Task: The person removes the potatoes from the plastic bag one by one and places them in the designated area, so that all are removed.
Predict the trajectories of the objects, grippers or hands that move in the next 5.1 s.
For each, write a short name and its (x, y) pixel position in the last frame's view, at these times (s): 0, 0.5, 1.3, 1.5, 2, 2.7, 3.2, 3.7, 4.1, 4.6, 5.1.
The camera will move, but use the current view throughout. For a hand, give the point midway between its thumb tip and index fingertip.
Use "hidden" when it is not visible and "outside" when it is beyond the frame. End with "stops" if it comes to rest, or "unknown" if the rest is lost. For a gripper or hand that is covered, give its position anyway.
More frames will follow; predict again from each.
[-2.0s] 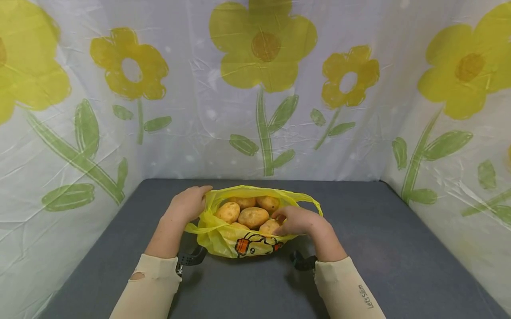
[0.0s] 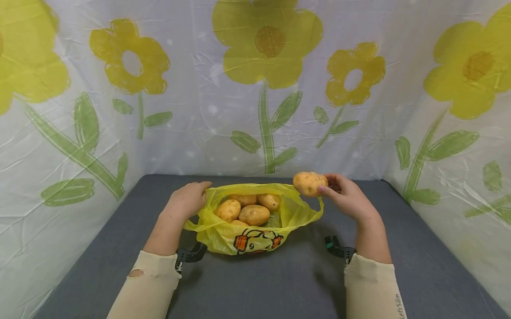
yellow potato: (310, 183) (323, 183) (321, 199) (320, 201) (318, 203) (319, 205) stops
right hand: (315, 182) (327, 182) (325, 196) (324, 198) (323, 201) (324, 201) (325, 196) (320, 183) (298, 182) (275, 194) (259, 209)

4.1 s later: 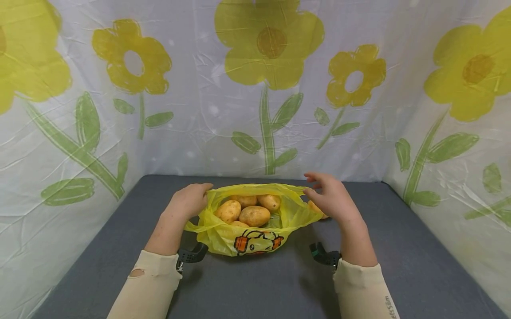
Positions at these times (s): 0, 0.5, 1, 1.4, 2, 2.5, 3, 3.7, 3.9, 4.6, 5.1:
yellow potato: (240, 224) (240, 224) (240, 224) (240, 224) (240, 224) (239, 233) (242, 230) (248, 215) (252, 213) (271, 202) (286, 194)
right hand: (299, 182) (275, 194) (260, 210) (249, 225) (249, 238) (242, 237) (243, 231) (252, 214) (256, 211) (277, 201) (291, 194)

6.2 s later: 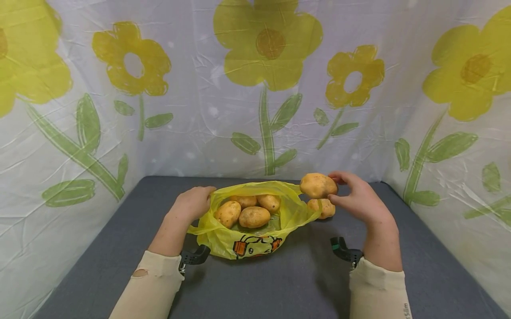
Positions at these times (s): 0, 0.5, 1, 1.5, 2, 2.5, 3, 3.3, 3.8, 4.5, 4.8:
yellow potato: (318, 185) (325, 187) (334, 190) (343, 194) (349, 199) (351, 202) (352, 205) (351, 207) stops
right hand: (323, 187) (330, 187) (337, 188) (345, 193) (351, 200) (354, 204) (358, 207) (357, 208) (355, 209) (356, 206) (358, 196)

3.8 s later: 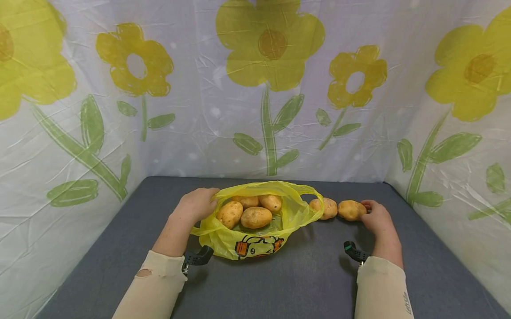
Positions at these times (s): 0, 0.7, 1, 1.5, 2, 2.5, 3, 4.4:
right hand: (357, 209) (359, 207) (360, 196) (338, 180) (300, 184) (280, 194) (266, 208) (257, 221)

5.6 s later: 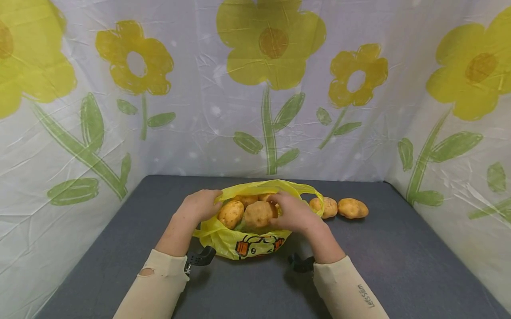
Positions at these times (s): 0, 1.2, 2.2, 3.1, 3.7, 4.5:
brownish oval potato: (259, 214) (276, 196) (303, 185) (324, 183) (334, 187) (336, 206)
right hand: (263, 213) (281, 197) (306, 189) (327, 186) (337, 190) (340, 209)

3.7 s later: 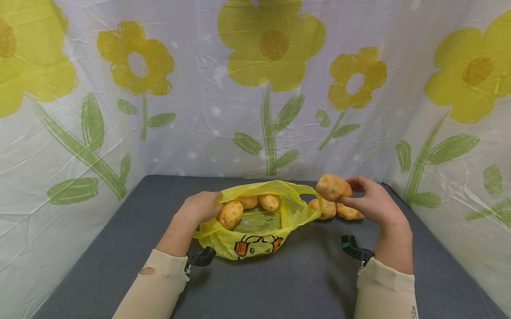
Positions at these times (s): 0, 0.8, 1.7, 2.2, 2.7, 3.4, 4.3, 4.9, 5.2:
brownish oval potato: (333, 188) (335, 207) (322, 231) (323, 229) stops
right hand: (336, 191) (339, 210) (329, 229) (330, 228) (331, 227) (327, 225) (316, 189) (261, 206) (257, 211)

